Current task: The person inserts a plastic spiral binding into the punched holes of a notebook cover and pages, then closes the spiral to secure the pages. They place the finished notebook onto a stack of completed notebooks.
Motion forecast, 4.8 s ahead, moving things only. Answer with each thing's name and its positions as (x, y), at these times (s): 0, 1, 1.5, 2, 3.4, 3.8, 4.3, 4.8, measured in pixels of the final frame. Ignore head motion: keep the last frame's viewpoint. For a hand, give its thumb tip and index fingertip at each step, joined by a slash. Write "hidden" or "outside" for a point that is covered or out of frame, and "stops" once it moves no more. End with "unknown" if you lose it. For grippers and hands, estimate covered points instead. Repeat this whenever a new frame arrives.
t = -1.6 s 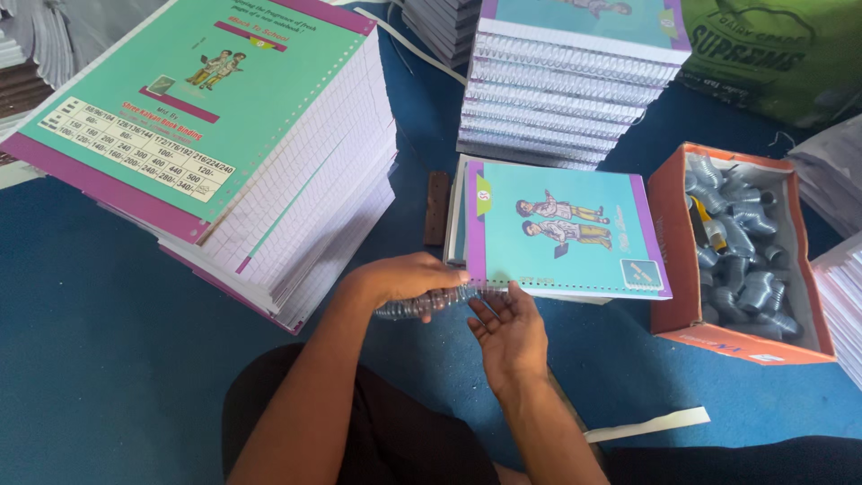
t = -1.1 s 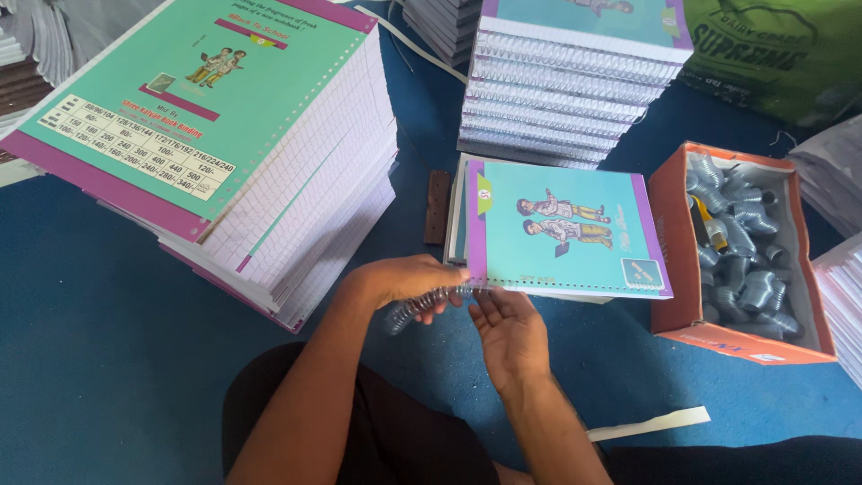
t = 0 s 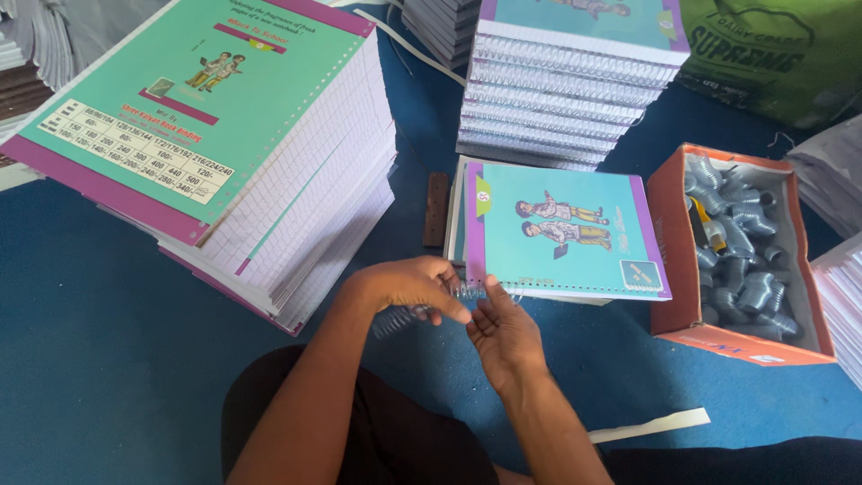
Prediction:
left hand: (469, 312)/(459, 294) (465, 264)/(447, 306) (462, 311)/(456, 290) (471, 294)/(454, 295) (468, 311)/(457, 297) (471, 280)/(454, 307) (470, 292)/(451, 302) (471, 293)/(453, 306)
right hand: (494, 279)/(487, 290) (522, 281)/(501, 274) (522, 275)/(505, 277) (503, 282)/(498, 284) (533, 280)/(500, 289) (534, 277)/(502, 292) (501, 287)/(495, 281) (498, 288)/(499, 284)

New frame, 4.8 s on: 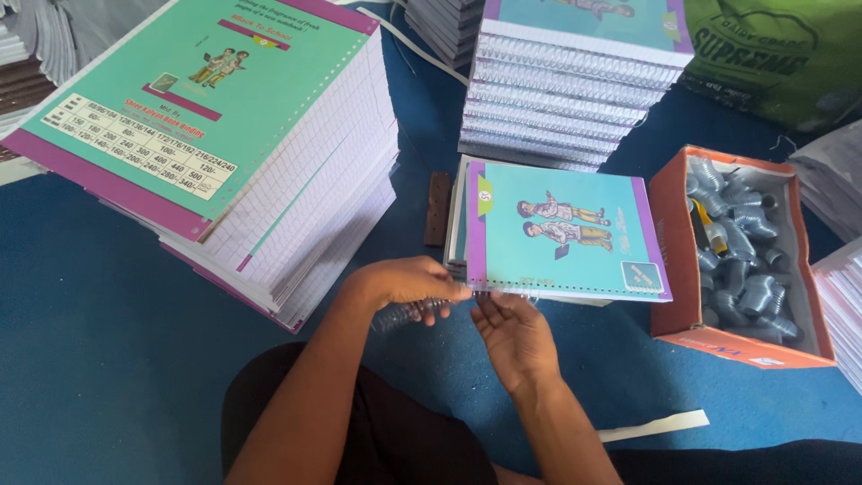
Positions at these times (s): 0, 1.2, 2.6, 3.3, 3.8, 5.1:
left hand: (471, 292)/(453, 305) (470, 277)/(453, 308) (468, 296)/(453, 299) (469, 278)/(452, 299) (472, 286)/(454, 305) (471, 280)/(474, 285)
right hand: (499, 287)/(499, 284) (534, 284)/(520, 280) (524, 283)/(512, 282) (509, 283)/(500, 281) (544, 284)/(524, 282) (521, 273)/(508, 283)

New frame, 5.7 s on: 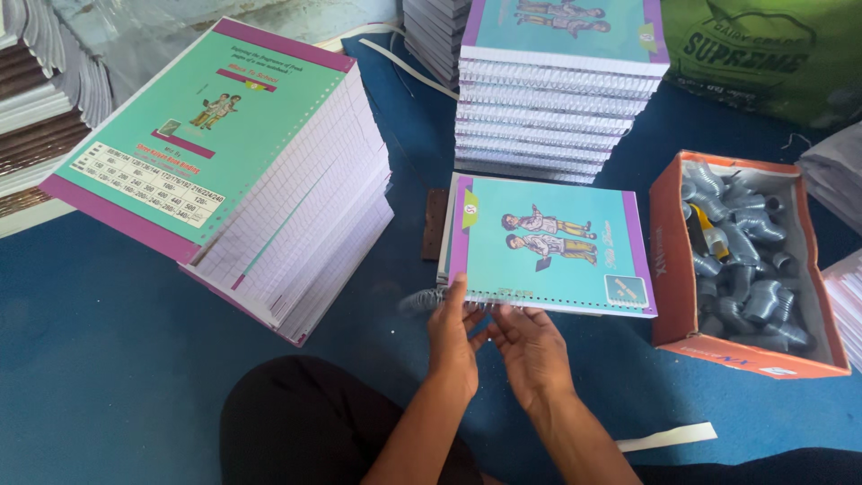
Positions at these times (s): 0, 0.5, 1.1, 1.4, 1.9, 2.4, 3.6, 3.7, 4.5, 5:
right hand: (509, 306)/(512, 298) (506, 306)/(507, 289) (506, 304)/(507, 300) (514, 294)/(505, 304) (535, 290)/(506, 312) (520, 292)/(508, 302) (534, 298)/(518, 300) (541, 299)/(520, 294) (531, 294)/(517, 290) (515, 304)/(517, 295)

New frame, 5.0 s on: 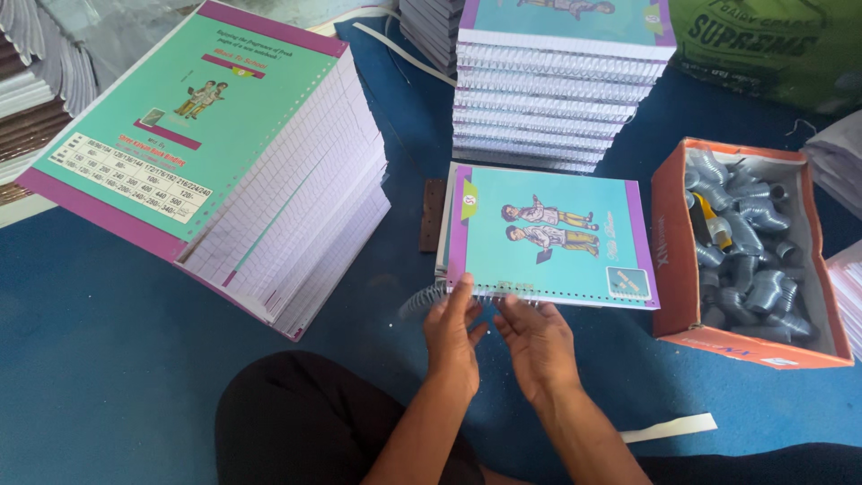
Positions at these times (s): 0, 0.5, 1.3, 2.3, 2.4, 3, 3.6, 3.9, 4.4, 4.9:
right hand: (515, 296)/(516, 287) (509, 296)/(511, 291) (532, 289)/(513, 295) (525, 293)/(520, 288) (526, 289)/(519, 290) (522, 286)/(508, 291) (524, 286)/(516, 302) (532, 283)/(511, 296) (557, 287)/(529, 305) (563, 284)/(530, 292)

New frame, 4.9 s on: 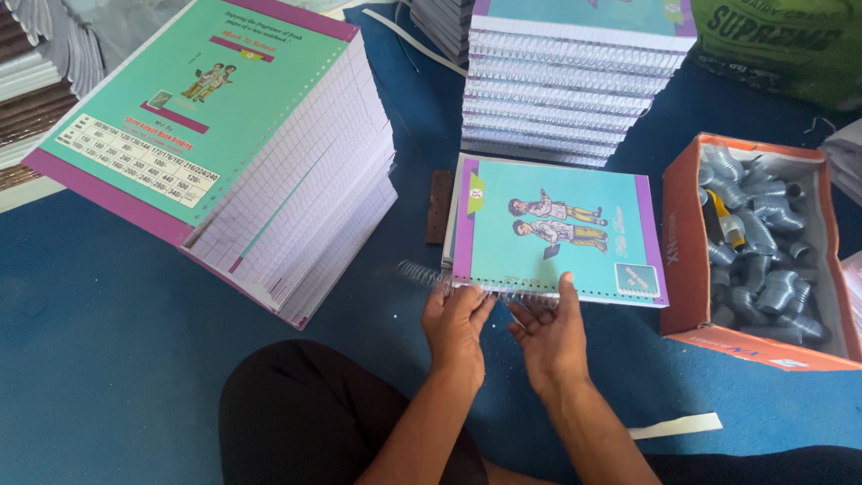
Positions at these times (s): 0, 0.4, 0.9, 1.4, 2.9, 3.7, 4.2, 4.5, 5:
right hand: (570, 280)/(536, 288) (539, 281)/(528, 287) (531, 284)/(520, 296) (543, 284)/(528, 288) (544, 285)/(531, 280) (535, 290)/(532, 285) (581, 295)/(548, 285) (582, 280)/(551, 300) (581, 278)/(553, 277)

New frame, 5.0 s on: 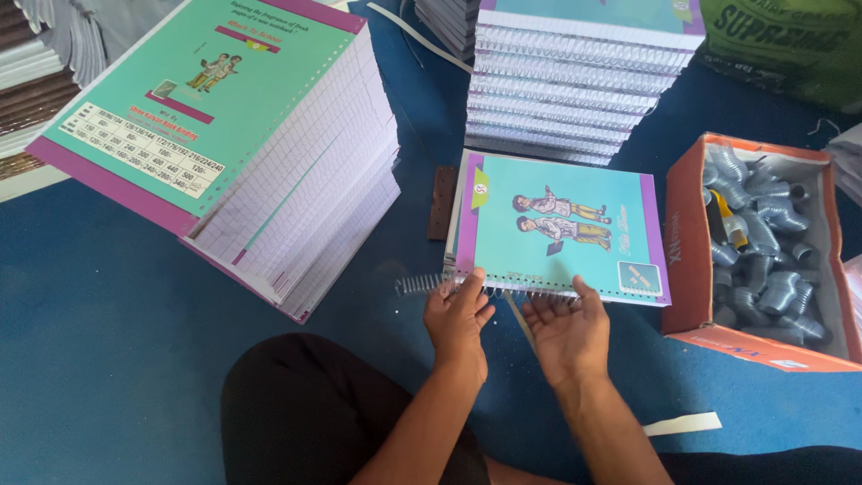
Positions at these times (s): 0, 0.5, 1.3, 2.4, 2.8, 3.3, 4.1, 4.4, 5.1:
left hand: (480, 272)/(466, 279) (477, 273)/(474, 271) (472, 269)/(471, 271) (486, 276)/(482, 269) (484, 277)/(482, 271) (482, 274)/(483, 274) (477, 272)/(481, 274) (488, 274)/(482, 281) (480, 271)/(485, 285)
right hand: (583, 276)/(554, 274) (579, 282)/(554, 277) (582, 278)/(552, 284) (555, 279)/(539, 281) (545, 276)/(533, 286) (547, 277)/(532, 290) (556, 288)/(553, 275) (569, 286)/(551, 279) (546, 288)/(540, 282)

